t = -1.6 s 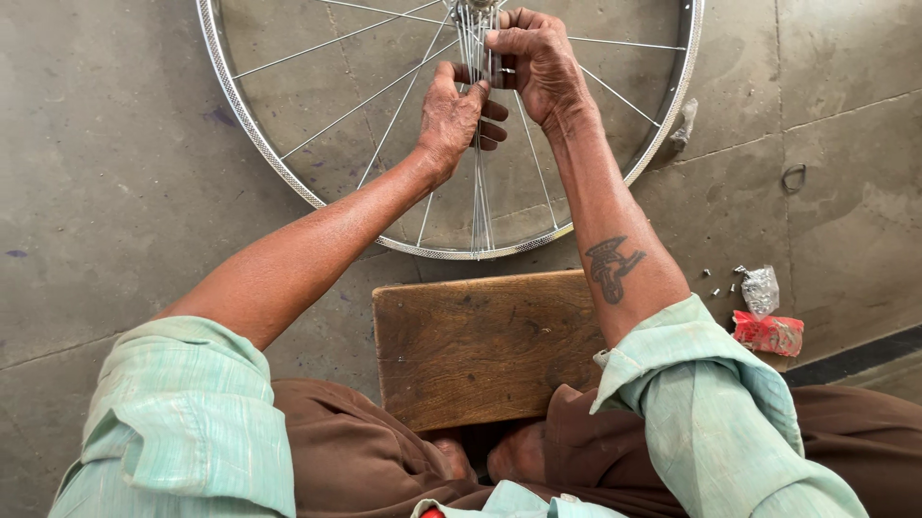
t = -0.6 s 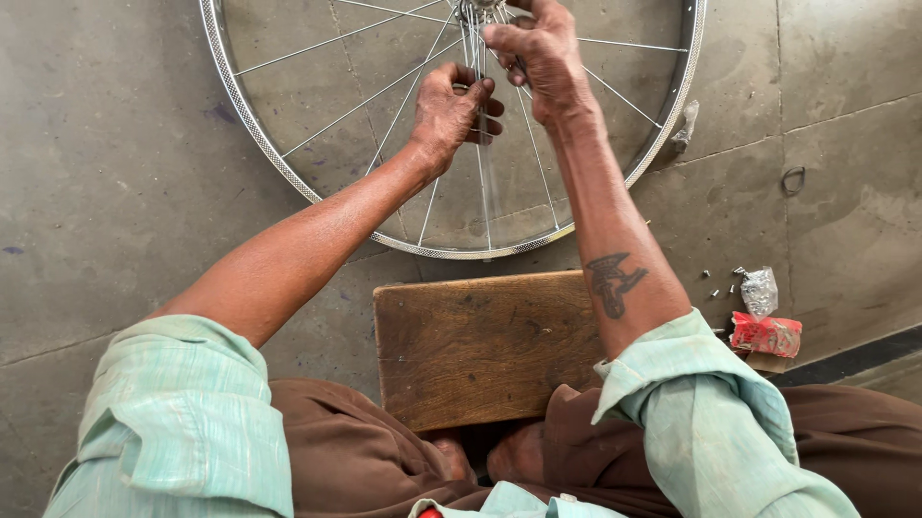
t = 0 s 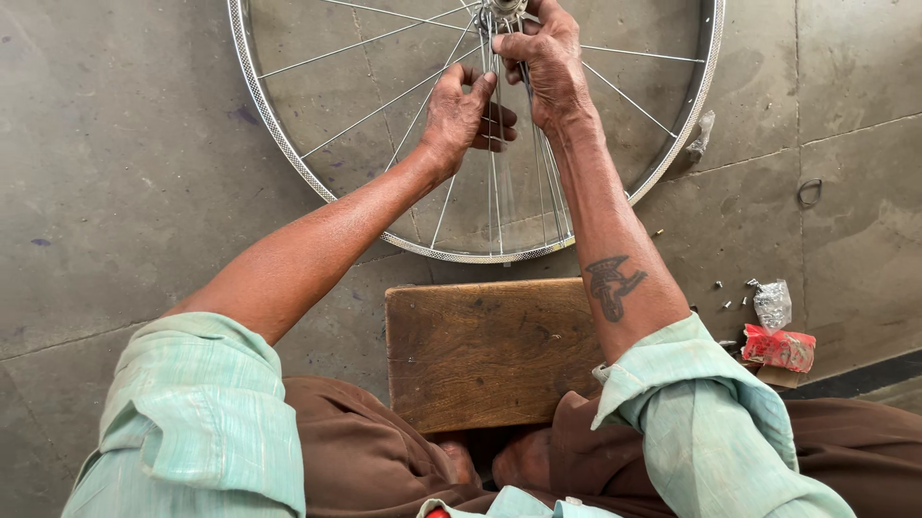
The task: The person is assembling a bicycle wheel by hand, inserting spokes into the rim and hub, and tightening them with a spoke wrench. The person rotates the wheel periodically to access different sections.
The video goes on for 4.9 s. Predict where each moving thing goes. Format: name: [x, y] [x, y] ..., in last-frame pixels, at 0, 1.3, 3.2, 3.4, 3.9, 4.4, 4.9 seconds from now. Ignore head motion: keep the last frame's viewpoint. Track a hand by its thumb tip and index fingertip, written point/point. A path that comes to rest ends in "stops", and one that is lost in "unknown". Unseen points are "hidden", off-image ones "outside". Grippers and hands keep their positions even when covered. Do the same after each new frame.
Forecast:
silver spoked bicycle wheel: [477, 43] [483, 20] [416, 57] [424, 37] [418, 10] stops
left hand: [488, 70]/[483, 83] outside unknown
right hand: [497, 40]/[500, 3] [526, 173]/[519, 173] [541, 190]/[547, 189] [528, 195]/[536, 188] [516, 85]/[514, 74] [487, 41]/[488, 33] [489, 51]/[497, 1]

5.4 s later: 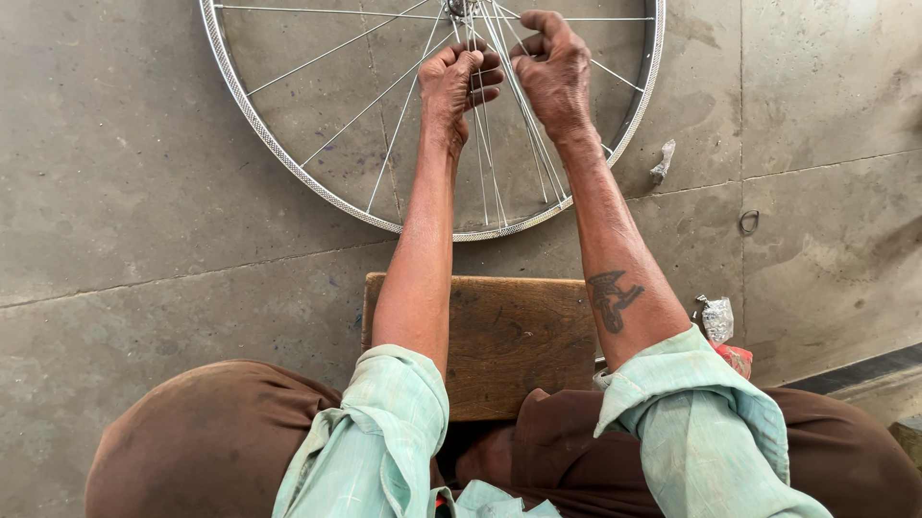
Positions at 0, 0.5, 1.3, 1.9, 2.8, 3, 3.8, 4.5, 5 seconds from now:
left hand: [476, 54]/[483, 49] [472, 41]/[476, 33] [466, 45]/[468, 36] [475, 48]/[481, 41] [477, 47]/[481, 55] [473, 48]/[481, 56] [470, 47]/[477, 47] [475, 63]/[481, 53] [462, 48]/[467, 43]
right hand: [522, 61]/[528, 23] [513, 75]/[516, 40] [518, 65]/[517, 58] [505, 67]/[519, 36] [507, 55]/[513, 31] [496, 57]/[511, 24] [566, 57]/[558, 48] [514, 89]/[512, 84] [512, 108]/[503, 113]

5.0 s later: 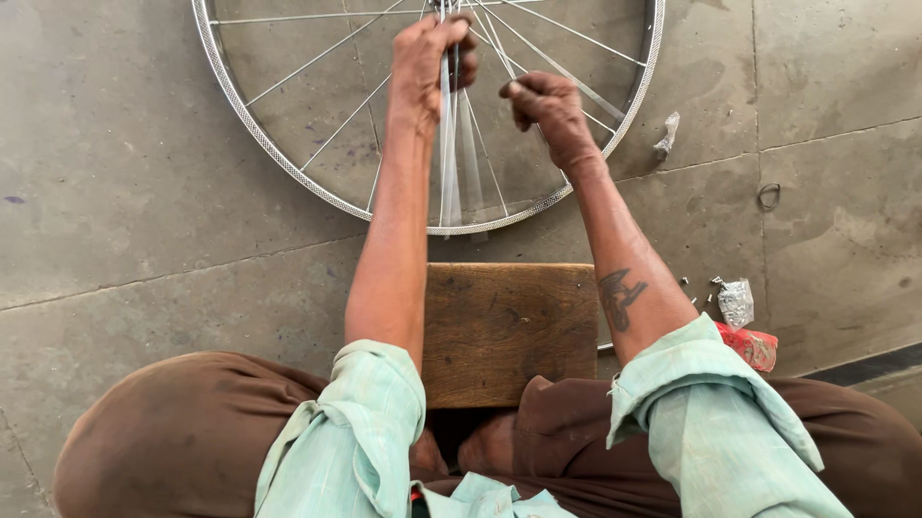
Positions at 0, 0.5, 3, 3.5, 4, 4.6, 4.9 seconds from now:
silver spoked bicycle wheel: [438, 20] [424, 100] hidden hidden hidden [417, 147] [418, 144]
left hand: [454, 30]/[460, 24] [406, 61]/[403, 69] unknown
right hand: [510, 88]/[503, 94] [546, 83]/[545, 91] unknown

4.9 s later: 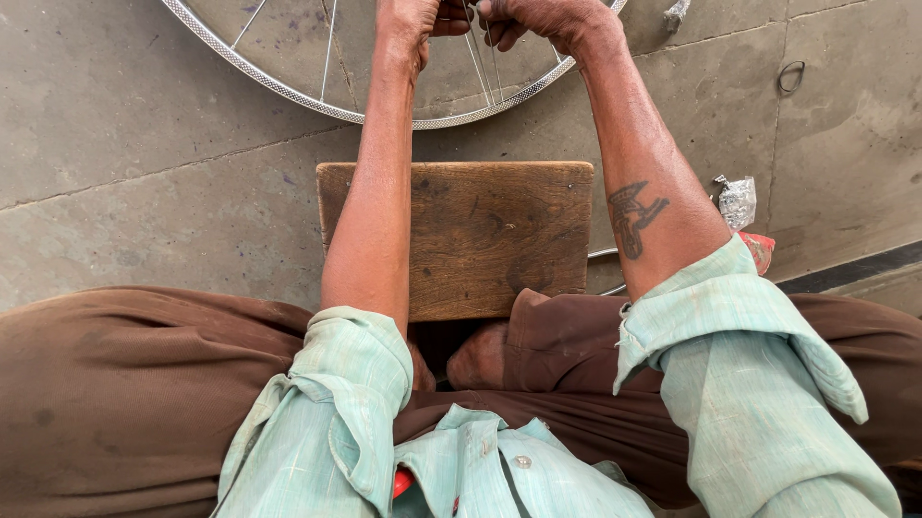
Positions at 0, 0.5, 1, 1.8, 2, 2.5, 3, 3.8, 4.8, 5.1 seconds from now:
silver spoked bicycle wheel: [396, 26] [398, 23] [398, 20] [398, 27] [384, 29] [364, 19] outside outside outside outside
left hand: outside outside outside outside/[448, 23] [451, 9]/[448, 8] [523, 63]/[503, 55] [513, 46]/[508, 48] [534, 55]/[531, 50] [635, 57]/[626, 61] [623, 57]/[617, 59]
right hand: [486, 6]/[487, 13] [484, 5]/[486, 14] [486, 8]/[485, 14] [492, 15]/[493, 21] [502, 17]/[495, 19] [554, 53]/[530, 47] [683, 179]/[690, 166] [611, 60]/[602, 59] [679, 106]/[684, 97] [645, 100]/[649, 95]

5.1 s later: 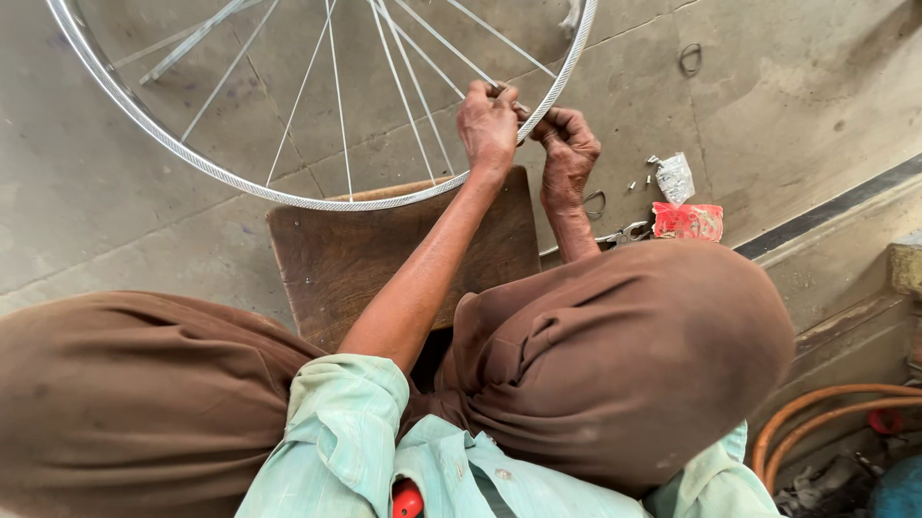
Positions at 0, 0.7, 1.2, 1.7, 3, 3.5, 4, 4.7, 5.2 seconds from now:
silver spoked bicycle wheel: [329, 36] [331, 77] [327, 61] outside outside outside [333, 7] [310, 19] [309, 3]
left hand: [509, 86]/[506, 90] [510, 88]/[507, 92] [507, 93]/[502, 98] [506, 111]/[499, 106] [520, 105]/[511, 117] [519, 102]/[509, 113] [517, 105]/[511, 110] [504, 85]/[500, 94] [501, 103]/[496, 112]
right hand: [539, 118]/[540, 113] [525, 117]/[530, 112] [528, 117]/[530, 112] [518, 126]/[517, 121] [530, 129]/[534, 118] [559, 120]/[558, 109] [702, 263]/[695, 247] [681, 220]/[674, 202] [711, 142]/[719, 118]

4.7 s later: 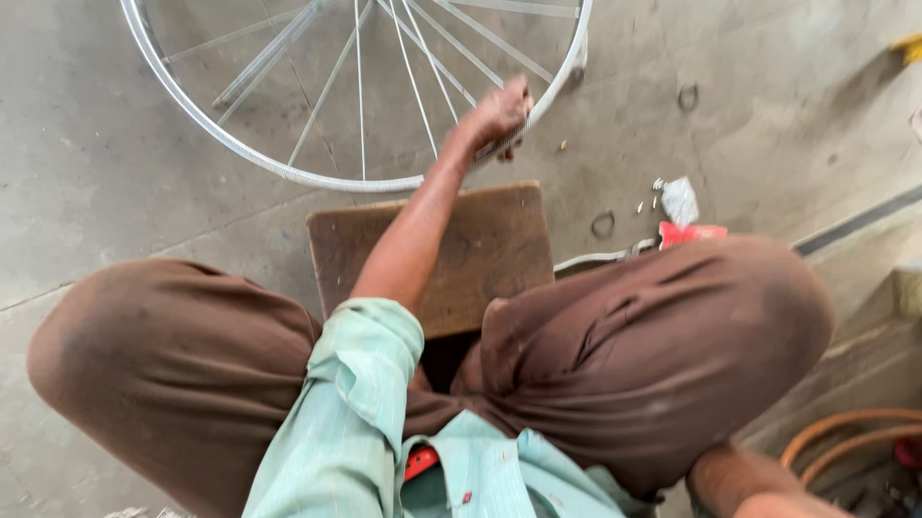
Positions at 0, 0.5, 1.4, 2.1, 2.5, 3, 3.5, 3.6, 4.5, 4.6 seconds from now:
silver spoked bicycle wheel: [357, 29] [354, 18] [354, 61] [365, 52] [368, 57] [375, 57] [369, 64] [368, 67] [370, 61] [372, 59]
left hand: [530, 95]/[526, 104] [524, 115]/[519, 123] [507, 124]/[509, 124] [494, 76]/[489, 63] [455, 121]/[447, 128] [495, 134]/[494, 140] [525, 108]/[525, 116] stops
right hand: [710, 203]/[704, 185] [727, 142]/[735, 119] [657, 193]/[661, 189] [553, 128]/[543, 129] [553, 133]/[545, 135] [567, 121]/[564, 122] [555, 142]/[556, 134] [553, 138]/[556, 130] [540, 142]/[543, 136] [541, 142]/[544, 137]

